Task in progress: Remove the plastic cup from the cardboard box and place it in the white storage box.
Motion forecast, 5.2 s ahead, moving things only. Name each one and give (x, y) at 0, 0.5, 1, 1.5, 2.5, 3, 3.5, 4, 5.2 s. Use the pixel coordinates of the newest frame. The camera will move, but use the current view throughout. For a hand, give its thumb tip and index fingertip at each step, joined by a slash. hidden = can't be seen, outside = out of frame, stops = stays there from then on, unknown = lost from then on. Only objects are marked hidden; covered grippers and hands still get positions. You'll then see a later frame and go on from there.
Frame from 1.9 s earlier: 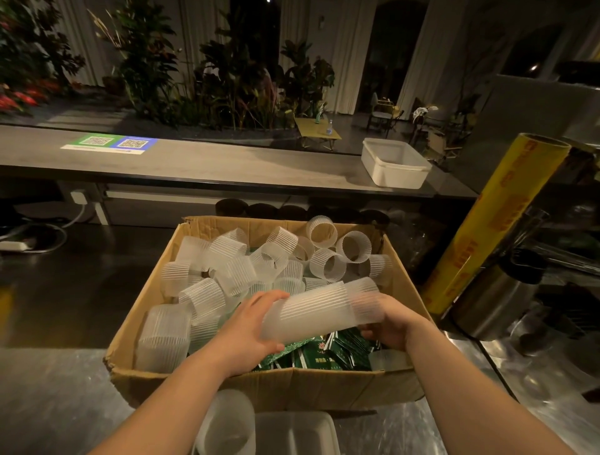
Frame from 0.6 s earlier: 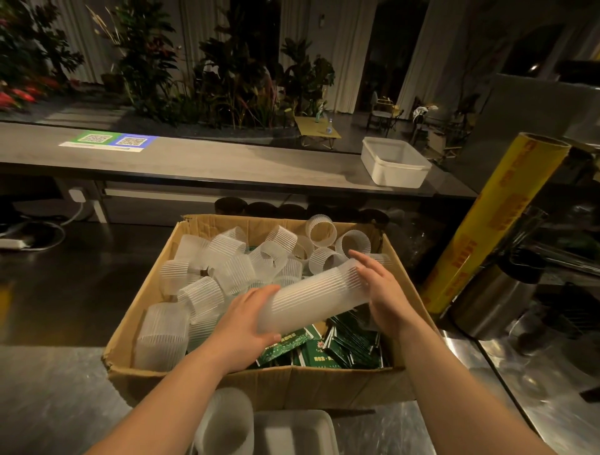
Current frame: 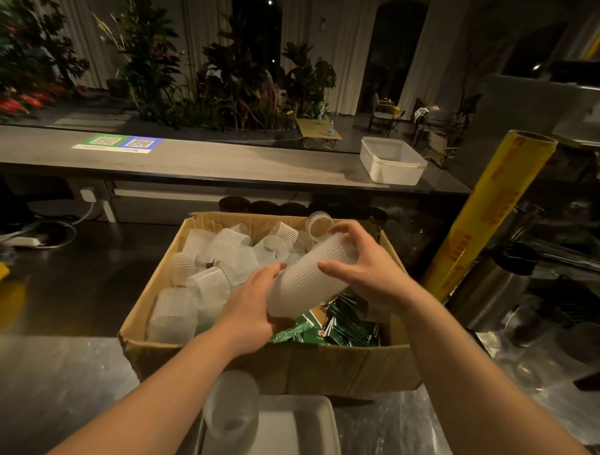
tall stack of ribbed plastic cups: (310, 277) (328, 398) (308, 420) (309, 427) (285, 388) stops
stack of ribbed plastic cups: (209, 284) (209, 284) (209, 284) (209, 284) (213, 286) (201, 270) (211, 278) (226, 294) (197, 274)
short stack of ribbed plastic cups: hidden (223, 341) (223, 341) (223, 341) (216, 330) (245, 307) (253, 270) (240, 294) hidden
left hand: (294, 322)/(285, 263) (347, 454)/(314, 364) (311, 428)/(283, 413) (314, 436)/(283, 412) (226, 296)/(215, 260) (213, 278)/(192, 248) (207, 270)/(213, 255) (223, 277)/(229, 270) (217, 273)/(191, 254)
right hand: (316, 263)/(326, 230) (334, 383)/(294, 301) (320, 418)/(284, 366) (317, 409)/(288, 375) (219, 342)/(230, 338) (249, 290)/(242, 295) (260, 269)/(268, 252) (242, 278)/(237, 263) (239, 310)/(247, 290)

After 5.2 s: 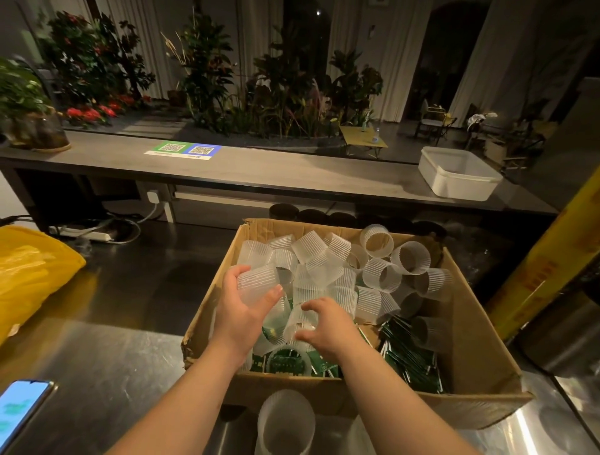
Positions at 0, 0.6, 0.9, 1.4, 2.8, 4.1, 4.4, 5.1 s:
stack of ribbed plastic cups: (259, 284) (281, 295) (277, 294) (263, 287) (262, 281) (259, 278) (277, 289) (253, 270)
clear ribbed plastic cup: (300, 328) (304, 298) hidden hidden hidden hidden hidden hidden
clear ribbed plastic cup: hidden hidden hidden hidden hidden (306, 312) (324, 271) hidden
left hand: (279, 285)/(253, 263) (296, 305)/(276, 277) (294, 296)/(274, 278) (271, 281)/(252, 266) (279, 284)/(246, 264) (273, 282)/(240, 264) (292, 299)/(263, 271) (264, 274)/(233, 260)
right hand: (294, 324)/(301, 302) (303, 305)/(297, 299) (309, 296)/(295, 298) (333, 304)/(326, 306) (315, 288)/(316, 298) (305, 309)/(305, 311) (336, 277)/(331, 283) (312, 287)/(309, 280)

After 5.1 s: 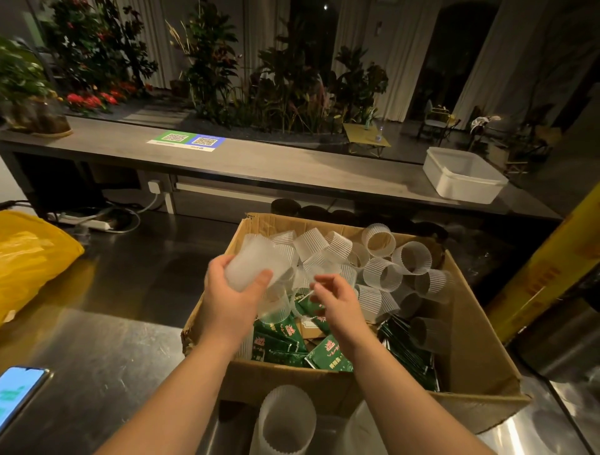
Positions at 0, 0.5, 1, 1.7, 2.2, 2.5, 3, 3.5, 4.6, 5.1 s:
stack of ribbed plastic cups: (256, 265) (210, 258) (246, 274) (273, 298) (264, 285) (261, 284) (271, 292) (246, 267) (276, 289) (280, 299)
short stack of ribbed plastic cups: hidden (231, 324) (317, 276) (312, 297) hidden hidden hidden hidden hidden hidden
clear ribbed plastic cup: hidden hidden (304, 355) (304, 355) (304, 355) (310, 298) (295, 286) hidden hidden hidden
clear ribbed plastic cup: hidden hidden hidden hidden hidden hidden hidden (244, 340) (318, 285) (315, 291)
left hand: (267, 270)/(236, 254) (219, 258)/(189, 251) (256, 276)/(231, 258) (280, 318)/(270, 282) (271, 301)/(254, 270) (268, 299)/(245, 268) (277, 311)/(260, 276) (253, 277)/(224, 258) (278, 308)/(264, 273) (281, 319)/(268, 284)
right hand: (314, 284)/(310, 277) (228, 346)/(237, 299) (321, 284)/(327, 269) (313, 289)/(301, 291) (306, 312)/(304, 318) (313, 300)/(317, 307) (304, 299)/(307, 305) (251, 336)/(253, 320) (323, 293)/(323, 297) (324, 297)/(326, 297)

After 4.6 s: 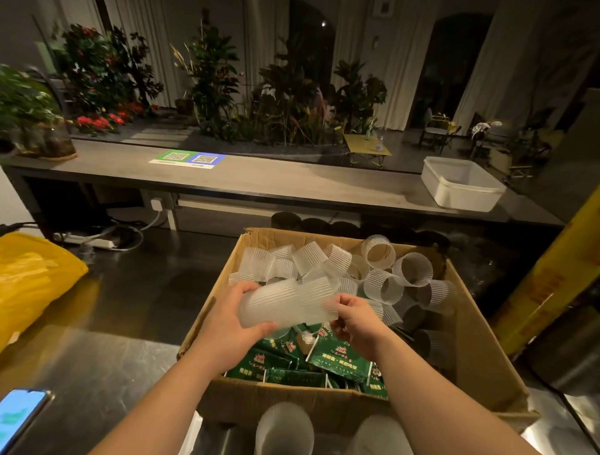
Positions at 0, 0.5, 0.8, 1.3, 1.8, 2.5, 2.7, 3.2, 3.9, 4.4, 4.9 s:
stack of ribbed plastic cups: (273, 305) (277, 316) (283, 324) (277, 311) (280, 312) (288, 325) (276, 309) (277, 310) (281, 315) stops
clear ribbed plastic cup: (317, 299) (314, 306) (300, 319) hidden hidden hidden hidden hidden hidden hidden hidden
clear ribbed plastic cup: hidden hidden (321, 283) (317, 289) (328, 287) (300, 312) hidden hidden hidden hidden hidden
clear ribbed plastic cup: hidden hidden hidden hidden hidden hidden (309, 330) (314, 318) (319, 303) (299, 302) hidden
left hand: (275, 325)/(261, 289) (279, 336)/(265, 300) (284, 352)/(274, 304) (282, 333)/(264, 285) (281, 338)/(267, 290) (284, 350)/(282, 292) (279, 333)/(261, 282) (279, 335)/(262, 283) (279, 341)/(265, 287) stops
right hand: (322, 308)/(321, 311) (323, 312)/(325, 312) (302, 327)/(305, 322) (322, 307)/(321, 270) (337, 284)/(324, 280) (297, 309)/(290, 315) (322, 297)/(322, 297) (330, 315)/(330, 314) (336, 286)/(325, 298) (313, 307)/(310, 309) (299, 315)/(295, 305)

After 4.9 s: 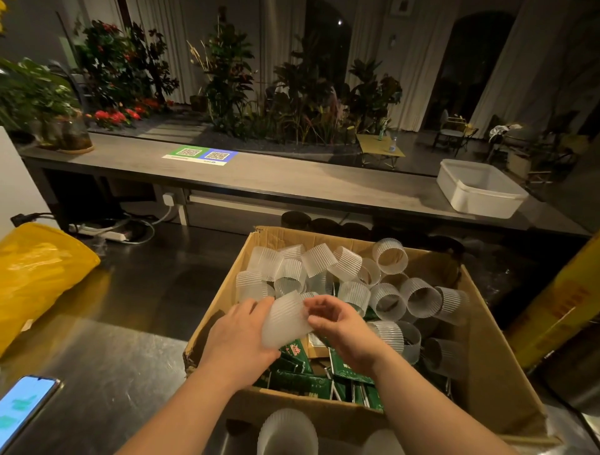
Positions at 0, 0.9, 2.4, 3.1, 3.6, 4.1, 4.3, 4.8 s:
stack of ribbed plastic cups: (286, 321) (289, 318) (291, 320) (254, 284) (280, 307) (293, 322) (279, 297) (248, 278)
clear ribbed plastic cup: hidden hidden hidden (278, 326) (327, 298) (310, 318) hidden hidden
left hand: (285, 344)/(275, 292) (284, 344)/(277, 292) (283, 346)/(276, 294) (269, 311)/(230, 279) (278, 334)/(262, 285) (277, 343)/(278, 292) (274, 324)/(257, 281) (263, 304)/(222, 275)
right hand: (307, 318)/(303, 308) (325, 306)/(316, 308) (310, 316)/(310, 320) (282, 342)/(284, 323) (320, 296)/(338, 274) (305, 281)/(292, 279) (330, 259)/(312, 268) (265, 270)/(271, 248)

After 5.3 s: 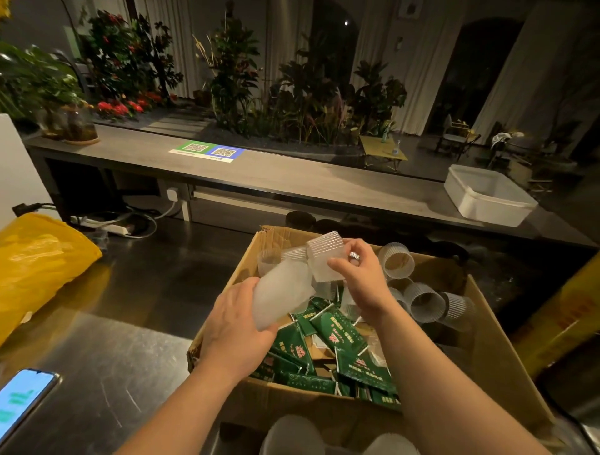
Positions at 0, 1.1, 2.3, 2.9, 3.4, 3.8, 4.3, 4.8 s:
stack of ribbed plastic cups: (282, 293) (253, 270) (303, 310) (294, 299) (299, 309) (303, 315) (302, 314) (307, 312)
clear ribbed plastic cup: hidden (294, 279) (329, 294) hidden hidden hidden hidden hidden
clear ribbed plastic cup: (393, 347) (393, 347) hidden (387, 351) (392, 339) (358, 298) (351, 288) (366, 299)
left hand: (279, 319)/(258, 276) (269, 302)/(227, 270) (294, 340)/(285, 290) (287, 331)/(271, 288) (288, 340)/(281, 291) (290, 344)/(288, 294) (290, 345)/(287, 296) (295, 346)/(289, 292)
right hand: (325, 259)/(333, 251) (275, 293)/(299, 279) (329, 285)/(326, 261) (377, 332)/(392, 334) (386, 321)/(392, 307) (368, 286)/(366, 278) (335, 301)/(334, 301) (376, 287)/(372, 276)

